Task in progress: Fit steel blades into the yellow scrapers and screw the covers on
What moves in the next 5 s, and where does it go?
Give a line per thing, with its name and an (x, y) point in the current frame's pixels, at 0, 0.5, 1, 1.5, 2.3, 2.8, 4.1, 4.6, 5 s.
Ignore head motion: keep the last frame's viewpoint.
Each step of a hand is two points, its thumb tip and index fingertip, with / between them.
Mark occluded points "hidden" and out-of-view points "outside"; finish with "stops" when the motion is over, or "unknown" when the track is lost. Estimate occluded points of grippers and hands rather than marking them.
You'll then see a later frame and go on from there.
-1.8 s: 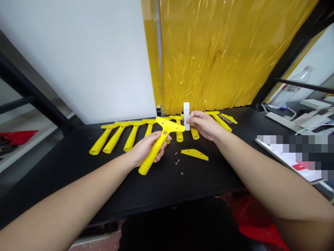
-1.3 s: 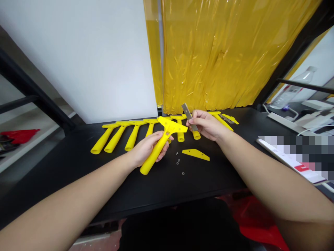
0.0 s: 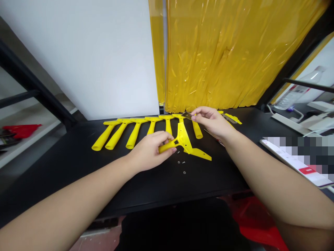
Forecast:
yellow scraper handle: (167, 146) (167, 146) (168, 147) (172, 148) (179, 143) (173, 137) (171, 133) stops
steel blade: (189, 116) (189, 134) (187, 140) (188, 142) (187, 140) (182, 135) (178, 131) (181, 132) (181, 133)
yellow cover plate: (198, 153) (198, 153) (198, 153) (198, 153) (198, 153) (198, 153) (202, 149) (204, 130) (195, 118)
left hand: (176, 149)/(174, 144) (175, 149)/(172, 144) (176, 150)/(174, 145) (173, 151)/(182, 142) (168, 149)/(185, 146) (167, 145)/(181, 139) (165, 142)/(179, 137) (166, 144)/(181, 139) (166, 145)/(182, 138)
right hand: (190, 119)/(191, 117) (187, 132)/(190, 124) (185, 140)/(188, 126) (184, 142)/(185, 139) (181, 140)/(187, 135) (183, 135)/(187, 126) (200, 151)/(197, 144) (196, 125)/(196, 115) (196, 120)/(207, 117)

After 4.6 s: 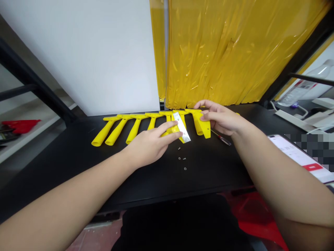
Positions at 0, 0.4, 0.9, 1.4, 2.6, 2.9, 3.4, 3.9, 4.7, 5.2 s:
yellow scraper handle: (172, 130) (172, 130) (173, 130) (173, 137) (174, 134) (173, 134) (174, 135) (177, 134) (176, 135) (159, 137)
steel blade: (182, 128) (182, 129) (182, 129) (185, 139) (188, 133) (188, 132) (189, 133) (190, 132) (191, 133) (177, 116)
yellow cover plate: (205, 125) (196, 114) (190, 115) (184, 129) (184, 132) (184, 132) (185, 133) (186, 132) (186, 133) (173, 119)
left hand: (166, 140)/(181, 135) (166, 141)/(182, 134) (170, 140)/(177, 134) (170, 140)/(177, 130) (171, 143)/(181, 138) (172, 143)/(182, 139) (172, 143)/(182, 140) (171, 143)/(184, 137) (173, 144)/(186, 139) (169, 132)/(173, 120)
right hand: (198, 121)/(197, 111) (197, 115)/(209, 112) (191, 122)/(194, 116) (183, 132)/(188, 131) (182, 135)/(184, 130) (182, 133)/(183, 131) (183, 138)/(184, 132) (185, 129)/(187, 130) (186, 133)/(191, 131) (187, 138)/(188, 137)

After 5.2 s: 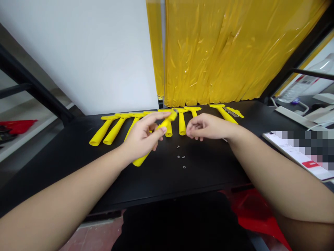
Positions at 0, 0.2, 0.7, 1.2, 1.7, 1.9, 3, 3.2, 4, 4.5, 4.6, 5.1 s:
yellow scraper handle: (157, 136) (155, 137) (153, 138) (157, 142) (157, 141) (157, 140) (172, 135) (174, 138) (176, 144) (166, 128) stops
steel blade: (175, 113) (169, 106) (171, 110) (174, 112) (173, 113) (172, 113) (189, 133) (189, 135) (191, 142) (179, 126) stops
yellow cover plate: (171, 116) (168, 110) hidden hidden hidden hidden (184, 133) (184, 135) (186, 142) (175, 128) stops
small screw: (178, 146) (178, 146) (182, 131) (181, 125) hidden hidden hidden hidden hidden hidden hidden hidden
left hand: (167, 130)/(171, 118) (165, 123)/(163, 115) (165, 124)/(164, 117) (169, 127)/(167, 120) (168, 126)/(166, 120) (167, 126)/(165, 120) (169, 147)/(183, 141) (171, 146)/(183, 143) (171, 149)/(184, 146) (163, 137)/(174, 132) stops
right hand: (186, 136)/(186, 135) (183, 146)/(178, 146) (183, 136)/(184, 136) (182, 128)/(186, 129) (182, 155)/(179, 155) (180, 156)/(179, 158) (187, 125)/(190, 124) (184, 129)/(187, 128) (182, 135)/(185, 122) (192, 164)/(189, 163) (188, 166)/(184, 168) (186, 167)/(180, 170)

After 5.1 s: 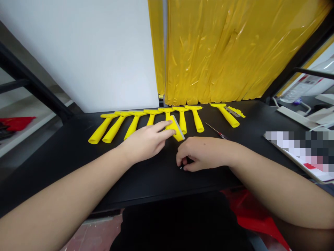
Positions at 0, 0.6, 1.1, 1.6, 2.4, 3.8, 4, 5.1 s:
yellow scraper handle: (167, 128) (167, 128) (167, 129) (168, 127) (158, 144) (151, 140) (151, 140) (159, 144)
steel blade: (178, 127) (178, 123) (179, 121) (180, 123) (180, 116) (177, 111) (175, 110) (179, 114)
small screwdriver: (218, 132) hidden hidden hidden (219, 133) (212, 120) (202, 123) (195, 119)
small screw: hidden (186, 149) (186, 149) (186, 149) (186, 149) (193, 134) (183, 126) hidden
left hand: (163, 137)/(174, 133) (164, 138)/(175, 133) (165, 137)/(176, 131) (165, 137)/(176, 130) (171, 133)/(169, 125) (163, 127)/(163, 117) (163, 127)/(164, 117) (171, 135)/(165, 124)
right hand: (186, 167)/(180, 170) (183, 145)/(181, 146) (177, 138)/(183, 132) (178, 135)/(183, 123) (217, 132)/(217, 132) (194, 137)/(194, 136) (186, 129)/(186, 129) (181, 130)/(190, 122)

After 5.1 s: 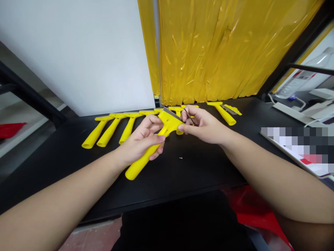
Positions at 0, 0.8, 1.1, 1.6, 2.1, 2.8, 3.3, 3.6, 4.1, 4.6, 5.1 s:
yellow scraper handle: (154, 146) (148, 141) stops
steel blade: (174, 115) (157, 107) (157, 107) (159, 106) (158, 106) (159, 106) (159, 105) stops
small screwdriver: (190, 119) (186, 121) (187, 118) (187, 119) (187, 119) (187, 120) (186, 117) stops
left hand: (166, 137)/(160, 125) (159, 126)/(150, 117) (160, 126)/(151, 117) (162, 127)/(151, 119) (160, 126)/(150, 118) (162, 128)/(151, 121) (162, 128)/(150, 121) (160, 127)/(149, 119) stops
right hand: (176, 131)/(186, 122) (186, 126)/(182, 124) (185, 122)/(182, 123) (184, 122)/(188, 121) (186, 121)/(191, 123) (186, 119)/(189, 127) (184, 115)/(189, 123) (184, 121)/(187, 117) (184, 116)/(188, 118) (186, 111)/(189, 122) (184, 114)/(187, 121)

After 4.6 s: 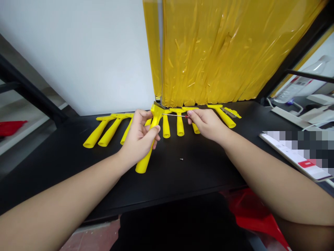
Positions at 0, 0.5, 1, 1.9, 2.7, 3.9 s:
yellow scraper handle: (151, 139) (151, 139) (150, 139) (147, 135) (147, 139) (159, 155)
small screwdriver: (187, 116) (186, 117) (184, 117) (185, 127) (181, 154) hidden
left hand: (162, 127)/(150, 119) (162, 128)/(150, 120) (163, 128)/(150, 119) (157, 123)/(146, 114) (159, 125)/(153, 116) (177, 144)/(171, 135)
right hand: (187, 113)/(191, 123) (186, 115)/(188, 122) (184, 118)/(187, 122) (185, 132)/(188, 139) (183, 154)/(183, 158) (175, 138)/(184, 128)

